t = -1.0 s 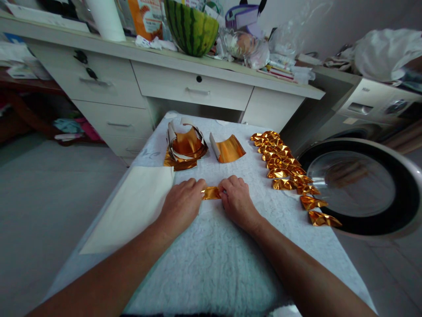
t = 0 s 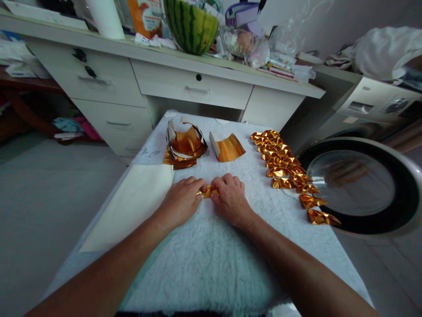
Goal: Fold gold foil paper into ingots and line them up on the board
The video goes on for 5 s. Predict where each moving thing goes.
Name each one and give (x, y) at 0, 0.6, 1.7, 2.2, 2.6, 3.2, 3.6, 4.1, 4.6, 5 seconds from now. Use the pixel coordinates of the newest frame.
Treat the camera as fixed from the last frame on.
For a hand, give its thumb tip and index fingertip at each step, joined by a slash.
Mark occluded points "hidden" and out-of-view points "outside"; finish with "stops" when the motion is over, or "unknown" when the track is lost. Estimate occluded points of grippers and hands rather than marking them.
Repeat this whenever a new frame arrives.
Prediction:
gold foil paper ingot: (208, 191) (212, 192) (211, 192) (211, 190) (217, 189) (218, 187) (218, 186) (216, 182) (215, 186) (216, 188)
left hand: (201, 193)/(204, 194) (201, 194)/(205, 195) (210, 198)/(206, 199) (212, 194)/(204, 203) (208, 186)/(203, 202) (208, 186)/(207, 201) (207, 184)/(202, 203) (200, 182)/(206, 179) (205, 183)/(206, 182) (205, 185)/(209, 183)
right hand: (213, 193)/(212, 189) (224, 193)/(219, 179) (221, 191)/(222, 196) (219, 192)/(223, 202) (221, 192)/(224, 201) (224, 190)/(223, 198) (226, 187)/(227, 196) (225, 186)/(226, 186) (226, 188)/(229, 189) (225, 187)/(229, 189)

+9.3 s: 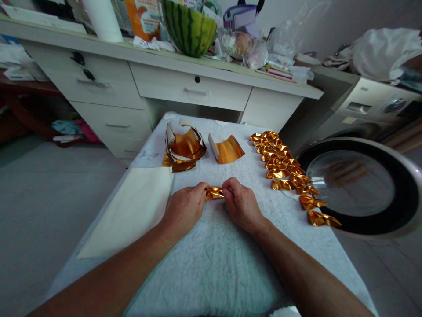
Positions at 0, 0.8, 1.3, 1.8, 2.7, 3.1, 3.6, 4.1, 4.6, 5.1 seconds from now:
left hand: (204, 193)/(208, 190) (204, 193)/(209, 191) (204, 193)/(209, 189) (206, 189)/(209, 190) (209, 190)/(212, 192) (204, 190)/(209, 188) (205, 179)/(210, 190) (213, 190)/(211, 189) (213, 189)/(210, 190) (215, 193)/(210, 196)

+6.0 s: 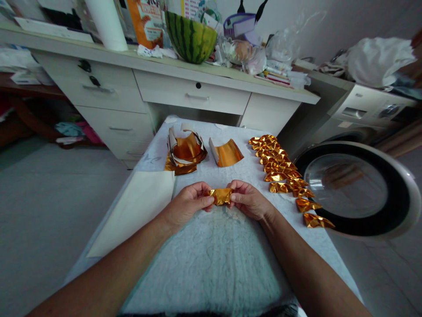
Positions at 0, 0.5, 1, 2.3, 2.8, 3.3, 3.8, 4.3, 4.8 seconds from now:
gold foil paper ingot: (221, 196) (221, 196) (223, 193) (254, 187) (277, 182) (289, 192) stops
left hand: (216, 199)/(211, 196) (215, 198)/(212, 195) (208, 199)/(215, 201) (208, 199)/(215, 179) (210, 201)/(219, 187) (210, 200)/(218, 190) (211, 200)/(217, 192) stops
right hand: (231, 197)/(231, 195) (231, 195)/(231, 191) (232, 188)/(233, 188) (263, 179)/(262, 179) (285, 175)/(283, 176) (297, 186)/(298, 188) (299, 194)/(299, 196) (297, 192)/(295, 192) (300, 194)/(296, 194)

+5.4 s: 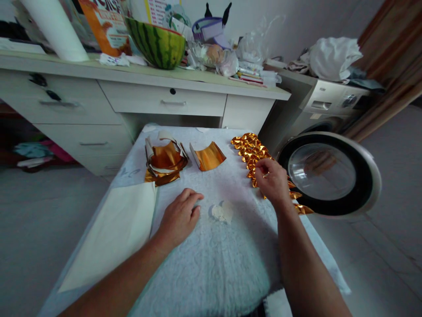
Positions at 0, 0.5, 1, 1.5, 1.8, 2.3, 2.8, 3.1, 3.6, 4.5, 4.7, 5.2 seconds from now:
gold foil sheet with white back: (209, 157) (209, 157) (208, 154) (206, 154) (206, 155) (207, 159) (204, 185) (207, 188) (206, 188) (209, 188) (209, 191) (194, 193)
left hand: (196, 206)/(203, 199) (196, 207)/(204, 200) (196, 208)/(204, 202) (196, 207)/(203, 201) (196, 207)/(204, 201) (197, 202)/(199, 195) (186, 199)/(188, 182) (193, 197)/(198, 195) (191, 203)/(195, 202) (182, 191)/(186, 185) (177, 190)/(185, 182) (185, 195)/(179, 175)
right hand: (259, 170)/(255, 169) (206, 177)/(205, 173) (202, 166)/(199, 170) (203, 165)/(203, 167) (206, 161)/(203, 168) (213, 167)/(212, 172) (205, 198)/(207, 205) (224, 176)/(228, 169) (220, 178)/(219, 182) (228, 181)/(222, 179) (230, 185)/(222, 182) (210, 196)/(211, 198)

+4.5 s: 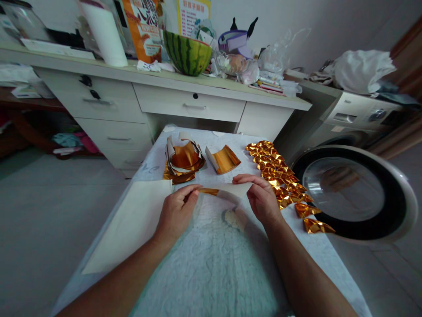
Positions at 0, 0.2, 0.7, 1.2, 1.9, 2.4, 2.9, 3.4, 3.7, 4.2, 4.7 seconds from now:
gold foil sheet with white back: (226, 192) (225, 194) (210, 195) (216, 197) (216, 201) (216, 202) (218, 202) (218, 202) stops
left hand: (198, 192)/(202, 186) (194, 190)/(201, 183) (201, 196)/(196, 176) (205, 195)/(209, 191) (207, 196)/(207, 205) (207, 196)/(207, 206) (207, 196)/(208, 204) stops
right hand: (245, 186)/(239, 184) (247, 191)/(240, 188) (226, 200)/(227, 202) (226, 192)/(234, 195) (225, 194)/(229, 179) (224, 193)/(223, 196) (225, 192)/(226, 196) (224, 192)/(224, 196) (225, 191)/(224, 197) stops

